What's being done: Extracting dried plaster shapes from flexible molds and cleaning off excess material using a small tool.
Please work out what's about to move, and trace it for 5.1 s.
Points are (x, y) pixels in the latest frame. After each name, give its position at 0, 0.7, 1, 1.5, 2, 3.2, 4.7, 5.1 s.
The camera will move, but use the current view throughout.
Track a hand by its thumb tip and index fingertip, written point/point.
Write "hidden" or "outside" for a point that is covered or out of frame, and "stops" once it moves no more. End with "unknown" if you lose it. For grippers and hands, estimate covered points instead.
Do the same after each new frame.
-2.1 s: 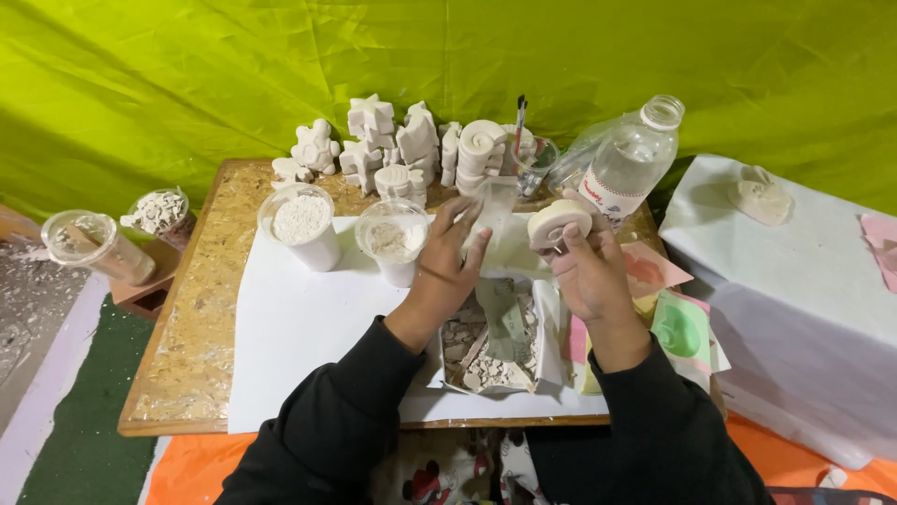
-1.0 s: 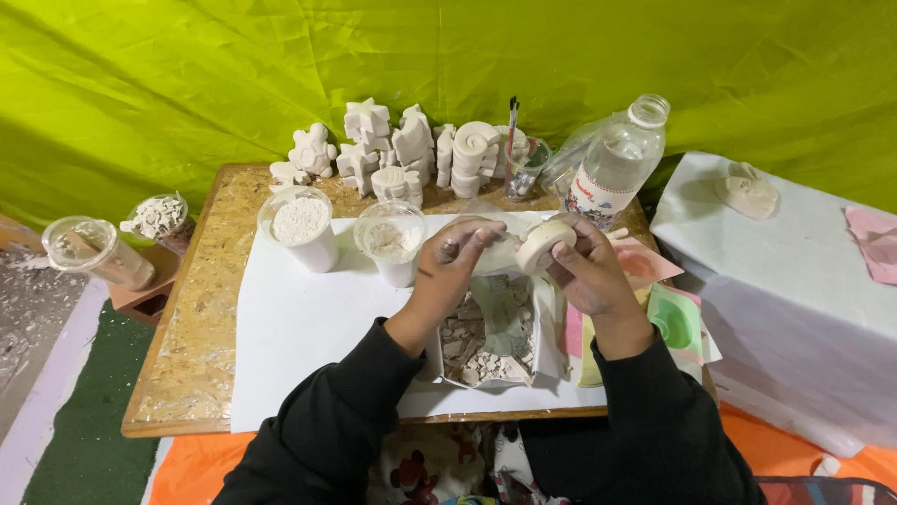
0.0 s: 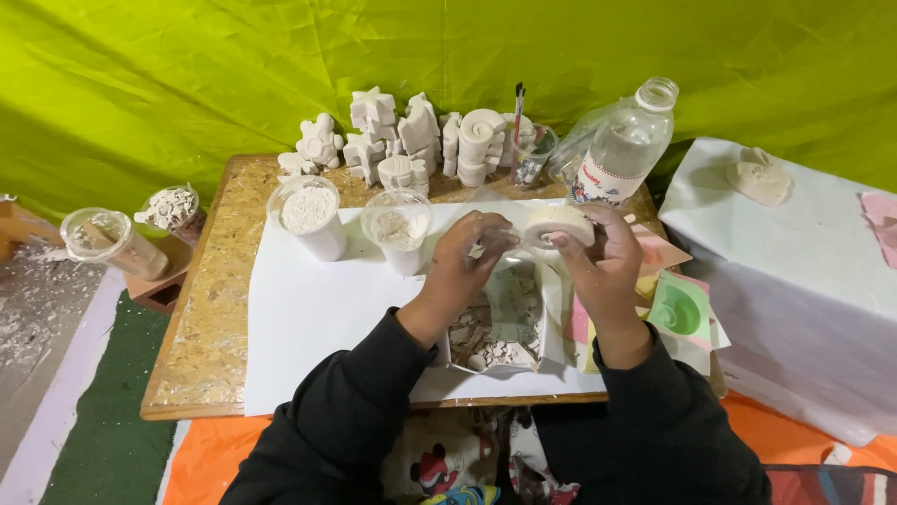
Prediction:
round white plaster shape: (558, 226) (554, 226) (550, 234) (558, 227) (544, 232) hidden (506, 278) (515, 270)
small clear plastic bag: (516, 250) (515, 280) (511, 276) (511, 278) (506, 282) (514, 273) (524, 249) (535, 241)
left hand: (513, 235)/(509, 221) (523, 249)/(525, 256) (526, 257)/(510, 252) (512, 235)/(500, 251) (510, 250)/(508, 257) (506, 254)/(507, 255) (505, 233)/(508, 225) (508, 233)/(507, 220)
right hand: (558, 239)/(578, 216) (561, 230)/(573, 211) (553, 236)/(566, 216) (577, 220)/(570, 205) (554, 226)/(557, 211) (530, 249)/(521, 263) (572, 218)/(571, 218) (596, 216)/(593, 188)

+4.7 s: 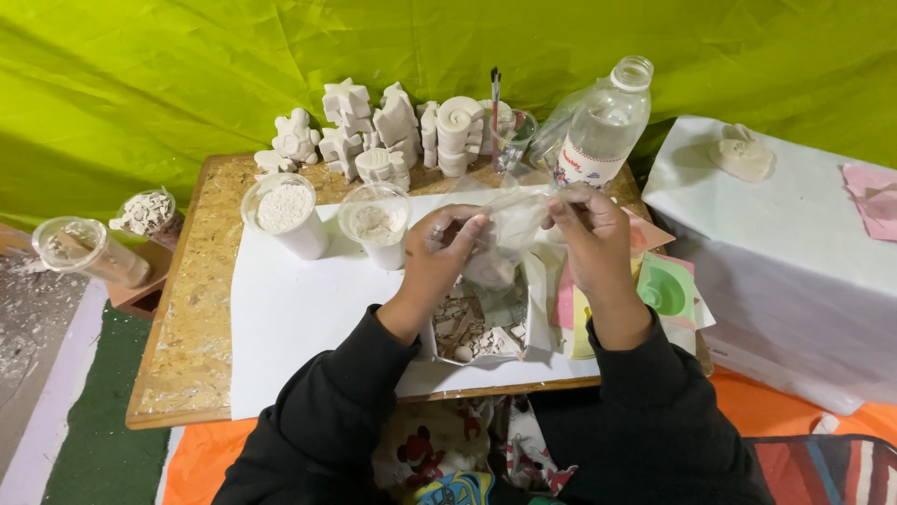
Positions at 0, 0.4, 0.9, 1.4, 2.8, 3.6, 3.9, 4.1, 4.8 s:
round white plaster shape: (489, 267) (497, 258) (501, 258) (508, 260) (478, 258) (478, 255) (480, 257) (481, 251) (486, 237)
small clear plastic bag: (506, 236) (516, 227) (515, 228) (519, 231) (488, 218) (487, 215) (490, 215) (487, 209) (491, 201)
left hand: (485, 220)/(488, 211) (488, 220)/(487, 207) (498, 228)/(490, 225) (505, 242)/(499, 203) (455, 202)/(465, 199) (459, 199)/(467, 197) (458, 201)/(464, 200) (454, 198)/(461, 199) (461, 193)/(469, 203)
right hand: (553, 201)/(553, 201) (576, 198)/(571, 169) (554, 222)/(549, 226) (536, 239)/(577, 157) (495, 254)/(517, 188) (587, 198)/(591, 194) (596, 182)/(609, 178) (585, 160)/(599, 143) (488, 118)/(486, 115)

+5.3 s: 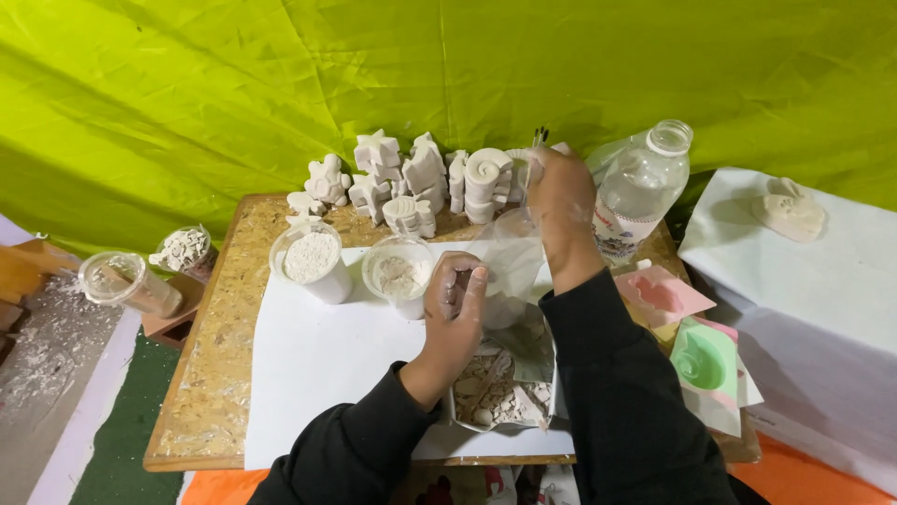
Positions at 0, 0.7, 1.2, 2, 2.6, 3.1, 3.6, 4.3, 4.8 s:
red paintbrush: (535, 157) (683, 139) (538, 228) (496, 270) stops
left hand: (477, 265)/(484, 266) (495, 276)/(493, 273) (487, 275)/(487, 270) (476, 266)/(479, 267) (470, 264)/(477, 267) stops
right hand: (535, 163)/(527, 154) (706, 124)/(790, 76) (553, 220)/(565, 196) (497, 258)/(492, 262) (549, 166)/(552, 148) (518, 207)/(538, 182) (526, 205)/(546, 188) (526, 214)/(539, 202) (520, 213)/(535, 203)

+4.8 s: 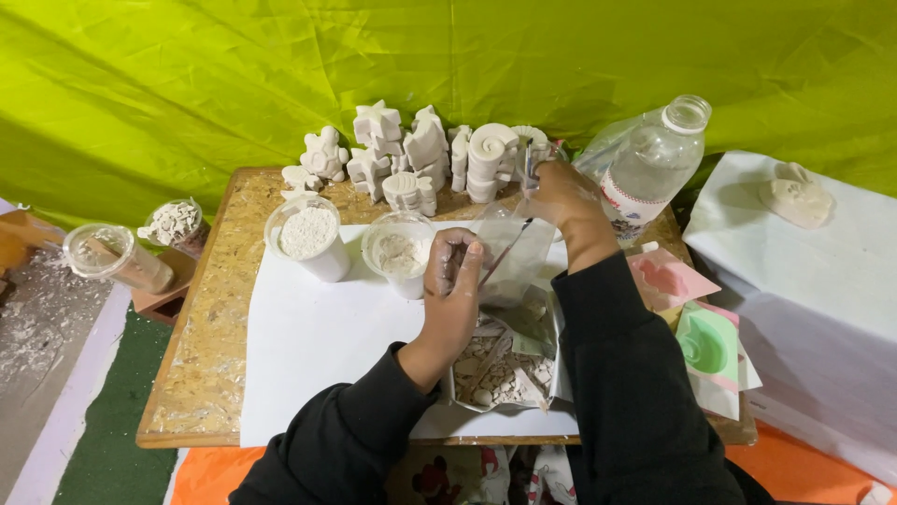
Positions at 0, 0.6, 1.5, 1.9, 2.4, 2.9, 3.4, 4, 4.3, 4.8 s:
small clear plastic bag: (510, 251) (511, 250) (511, 249) (507, 248) (508, 256) (499, 262) (508, 266) (506, 274) stops
red paintbrush: (506, 252) (504, 252) (503, 246) (499, 245) (502, 252) (492, 255) (497, 253) (497, 285) stops
small strip of paint pots: hidden (549, 147) (579, 115) (557, 183) (544, 236) hidden hidden hidden hidden hidden
left hand: (471, 242)/(479, 246) (471, 242)/(477, 247) (471, 233)/(481, 246) (465, 231)/(471, 242) (464, 243)/(472, 251) (457, 246)/(465, 254) (498, 259)/(475, 235) (499, 265)/(503, 253) (489, 258)/(502, 253) (490, 259)/(490, 255)
right hand: (522, 192)/(538, 182) (541, 152)/(557, 147) (590, 110)/(589, 96) (577, 179)/(567, 168) (551, 229)/(541, 230) (537, 235)/(544, 170) (525, 262)/(533, 257) (516, 276)/(535, 241) (527, 275)/(533, 258) (519, 270)/(532, 262)

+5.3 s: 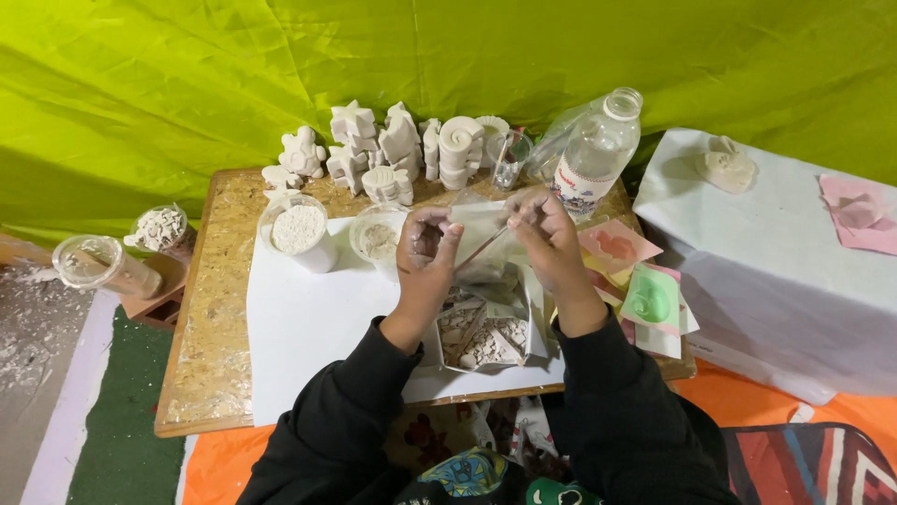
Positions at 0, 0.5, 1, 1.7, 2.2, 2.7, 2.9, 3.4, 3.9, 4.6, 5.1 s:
round white plaster shape: (481, 269) (482, 273) (486, 270) (480, 270) (481, 272) (483, 270) (492, 269) (490, 265) (501, 244) (440, 179) (440, 186)
small clear plastic bag: (484, 241) (483, 243) (490, 243) (485, 246) (481, 251) (482, 248) (488, 248) (494, 240) (513, 221) (441, 153) (440, 167)
red paintbrush: (481, 248) (481, 250) (485, 243) (480, 250) (488, 255) (494, 252) (497, 242) (498, 227) (499, 211) (425, 155) hidden
left hand: (458, 224)/(448, 210) (455, 226)/(469, 210) (466, 226)/(472, 223) (459, 221)/(466, 213) (467, 229)/(472, 221) (468, 225)/(469, 218) (493, 246)/(486, 232) (485, 237)/(484, 233) (494, 255)/(484, 225) (518, 298)/(531, 292) (515, 293)/(530, 287)
right hand: (511, 222)/(522, 220) (510, 233)/(504, 216) (513, 223)/(513, 218) (520, 225)/(506, 224) (499, 244)/(488, 245) (496, 240)/(488, 252) (512, 218)/(499, 229) (487, 250)/(491, 241) (512, 209)/(517, 213) (429, 133)/(438, 137) (436, 156)/(448, 146)

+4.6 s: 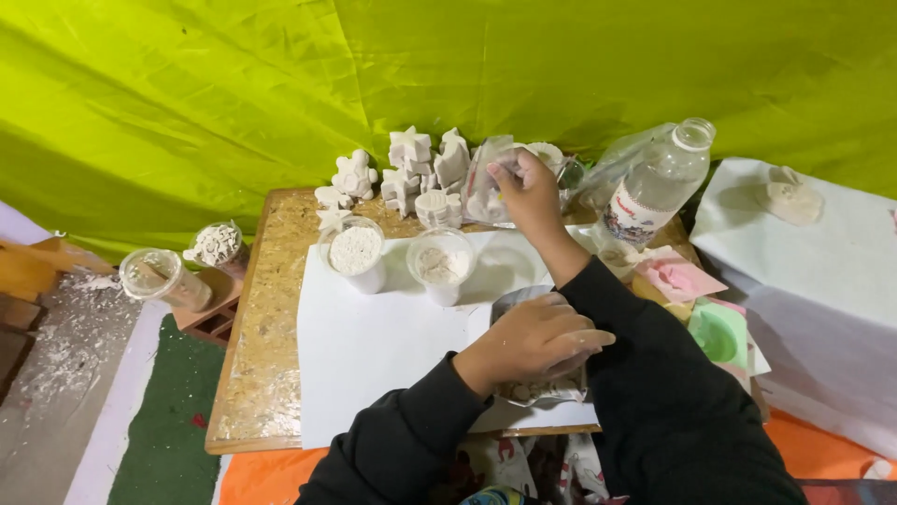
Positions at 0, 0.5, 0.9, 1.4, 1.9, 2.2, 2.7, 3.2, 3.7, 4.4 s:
round white plaster shape: (486, 206) (483, 213) (483, 212) (485, 210) (496, 208) (510, 204) stops
small clear plastic bag: (489, 181) (484, 193) (489, 190) (498, 184) (507, 180) (519, 177) stops
red paintbrush: (472, 182) hidden hidden hidden (489, 174) (504, 170) stops
small strip of paint pots: (499, 196) (489, 211) (495, 208) (503, 203) (511, 198) (524, 195) stops
left hand: (593, 343)/(609, 338) (587, 337)/(604, 332) (585, 326)/(599, 324) (578, 321)/(594, 321) (575, 309)/(586, 305) (564, 280)/(571, 266) (574, 277)/(562, 268) (561, 279)/(556, 271) (545, 274)/(542, 270) (568, 270)/(565, 266)
right hand: (485, 163)/(492, 167) (486, 185)/(497, 174) (503, 182)/(515, 124) (492, 217)/(488, 215) (521, 223)/(510, 215) (632, 268)/(619, 245) (858, 339)/(847, 334) outside outside outside

